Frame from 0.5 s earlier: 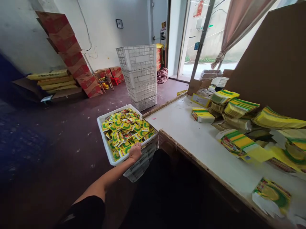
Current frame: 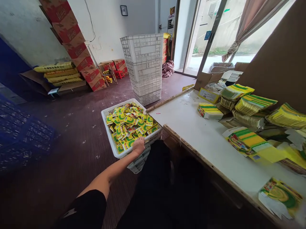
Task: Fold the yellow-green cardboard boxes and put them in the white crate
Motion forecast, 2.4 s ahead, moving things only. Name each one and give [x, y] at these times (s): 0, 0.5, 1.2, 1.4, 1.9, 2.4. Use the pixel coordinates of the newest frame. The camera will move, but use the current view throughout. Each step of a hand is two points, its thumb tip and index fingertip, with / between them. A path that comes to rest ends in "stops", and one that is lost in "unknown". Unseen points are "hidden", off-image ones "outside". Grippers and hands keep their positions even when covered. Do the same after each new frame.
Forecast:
white crate of yellow-green boxes: [131, 126] [126, 128] [151, 136] stops
small white finger tape: hidden [300, 227] [192, 187] [193, 189] [195, 195] [198, 207]
left hand: [141, 142]/[143, 140] [145, 143]/[145, 140] [200, 191]/[196, 190] [201, 195]/[197, 193] [201, 199]/[197, 195] [201, 201]/[197, 198]

